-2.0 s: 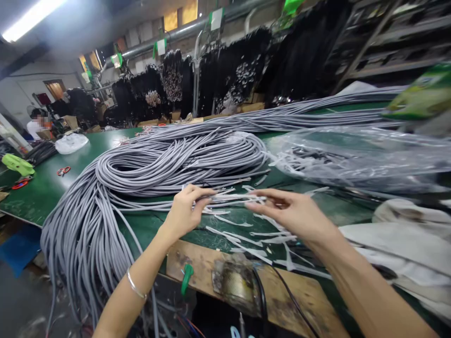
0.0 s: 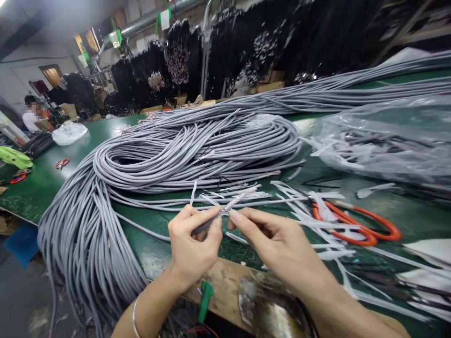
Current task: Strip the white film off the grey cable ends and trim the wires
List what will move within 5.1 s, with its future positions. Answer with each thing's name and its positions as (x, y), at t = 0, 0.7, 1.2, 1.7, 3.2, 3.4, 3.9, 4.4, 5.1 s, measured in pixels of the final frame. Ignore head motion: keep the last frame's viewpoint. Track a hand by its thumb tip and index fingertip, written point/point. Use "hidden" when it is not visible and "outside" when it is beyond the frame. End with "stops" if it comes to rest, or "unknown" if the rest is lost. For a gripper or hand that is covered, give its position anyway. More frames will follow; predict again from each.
grey cable with film-wrapped end: (207, 223) (206, 228) (201, 225) (206, 223) (203, 213) (204, 213) (205, 218) (198, 214) (202, 222)
left hand: (217, 218)/(225, 207) (215, 222)/(226, 213) (210, 218)/(220, 209) (213, 216)/(224, 213) (215, 207)/(214, 229) (215, 207)/(219, 217) (217, 216)/(224, 211) (208, 207)/(214, 210) (216, 216)/(221, 216)
right hand: (227, 210)/(231, 234) (233, 222)/(223, 232) (229, 217)/(220, 228) (221, 258)/(217, 273) (224, 212)/(219, 224) (226, 212)/(223, 228) (225, 214)/(225, 232) unknown

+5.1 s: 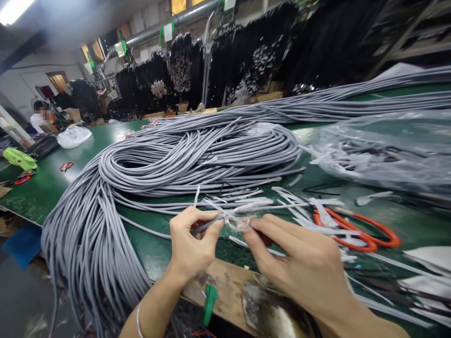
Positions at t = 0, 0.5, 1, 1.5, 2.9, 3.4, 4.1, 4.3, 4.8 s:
grey cable with film-wrapped end: (207, 224) (210, 228) (203, 216) (210, 216) (215, 224) (204, 216) (210, 219) (207, 218) (207, 213)
left hand: (222, 219)/(226, 219) (226, 224)/(231, 225) (208, 210)/(219, 221) (215, 215)/(224, 215) (215, 220)/(230, 218) (209, 212)/(222, 216) (215, 218)/(227, 223) (215, 213)/(224, 219) (220, 212)/(220, 209)
right hand: (244, 222)/(241, 231) (235, 220)/(233, 235) (228, 248)/(222, 253) (238, 216)/(235, 221) (237, 230)/(234, 245) (238, 219)/(235, 232) (235, 216)/(232, 230) (230, 235)/(231, 255) (228, 218)/(224, 225)

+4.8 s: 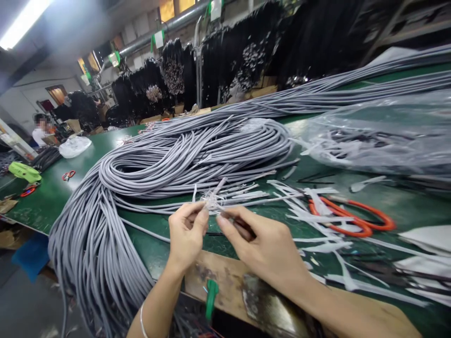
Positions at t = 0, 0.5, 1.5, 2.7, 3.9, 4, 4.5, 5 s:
grey cable with film-wrapped end: (202, 210) (209, 219) (210, 229) (211, 223) (203, 222) (203, 221) (222, 220) (225, 223)
left hand: (212, 208)/(213, 205) (225, 216)/(221, 209) (211, 203)/(211, 221) (216, 218)/(225, 221) (210, 217)/(220, 217) (209, 216)/(221, 219) (214, 229)/(241, 235) (226, 223)/(233, 223)
right hand: (220, 213)/(218, 220) (227, 211)/(223, 218) (215, 216)/(215, 201) (222, 214)/(237, 239) (230, 217)/(222, 223) (230, 217)/(223, 223) (233, 195)/(241, 211) (239, 194)/(260, 219)

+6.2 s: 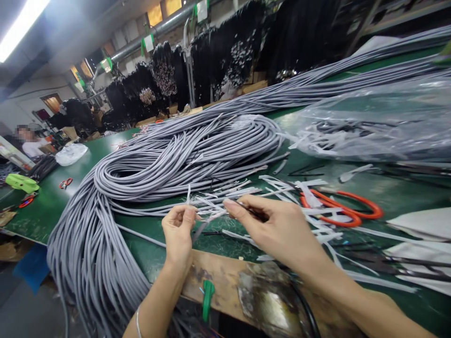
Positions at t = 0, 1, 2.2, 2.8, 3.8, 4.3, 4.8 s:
grey cable with film-wrapped end: (200, 228) (205, 220) (201, 215) (203, 214) (203, 223) (220, 217) (209, 213)
left hand: (194, 205)/(195, 212) (216, 221)/(207, 215) (204, 211)/(201, 220) (209, 216)/(206, 208) (183, 222)/(185, 241) (224, 218)/(225, 214) (223, 213)/(232, 210)
right hand: (222, 200)/(248, 226) (221, 197)/(229, 212) (204, 219)/(212, 221) (205, 214)/(210, 192) (214, 212)/(213, 215) (231, 207)/(213, 205) (286, 168)/(284, 164)

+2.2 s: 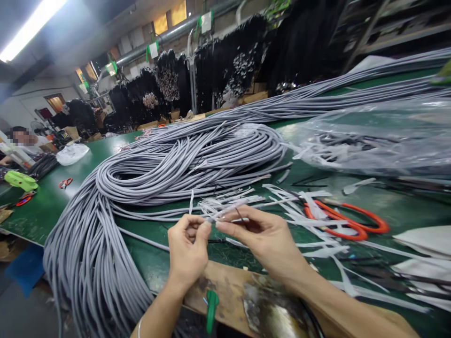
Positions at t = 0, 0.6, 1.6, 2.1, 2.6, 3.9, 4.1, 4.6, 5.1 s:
grey cable with film-wrapped end: (207, 222) (210, 220) (210, 230) (227, 224) (216, 220) (216, 224) (216, 227) (207, 212) (219, 220)
left hand: (211, 217)/(206, 227) (216, 224)/(212, 215) (192, 229)/(191, 248) (231, 226)/(231, 222) (232, 221)/(240, 218) (228, 221)/(233, 217) (229, 225)/(226, 218) (217, 211)/(227, 213) (222, 217)/(226, 219)
right hand: (212, 226)/(220, 229) (213, 221)/(216, 199) (220, 220)/(219, 222) (238, 215)/(220, 212) (299, 178)/(295, 174) (247, 211)/(252, 225) (244, 209)/(245, 219) (302, 185)/(297, 197) (241, 215)/(239, 221)

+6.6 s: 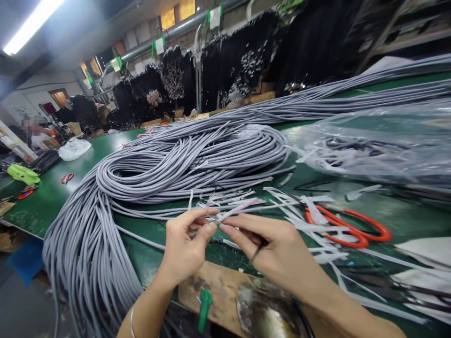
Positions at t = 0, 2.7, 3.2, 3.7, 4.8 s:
grey cable with film-wrapped end: (210, 221) hidden (233, 224) (233, 234) (243, 243)
left hand: (220, 223)/(223, 214) (275, 251)/(314, 242) (226, 222)/(237, 226) (233, 229)/(248, 237) (233, 235)/(250, 242)
right hand: (226, 222)/(222, 229) (254, 215)/(235, 224) (241, 207)/(247, 231) (238, 215)/(258, 245) (235, 216)/(260, 237)

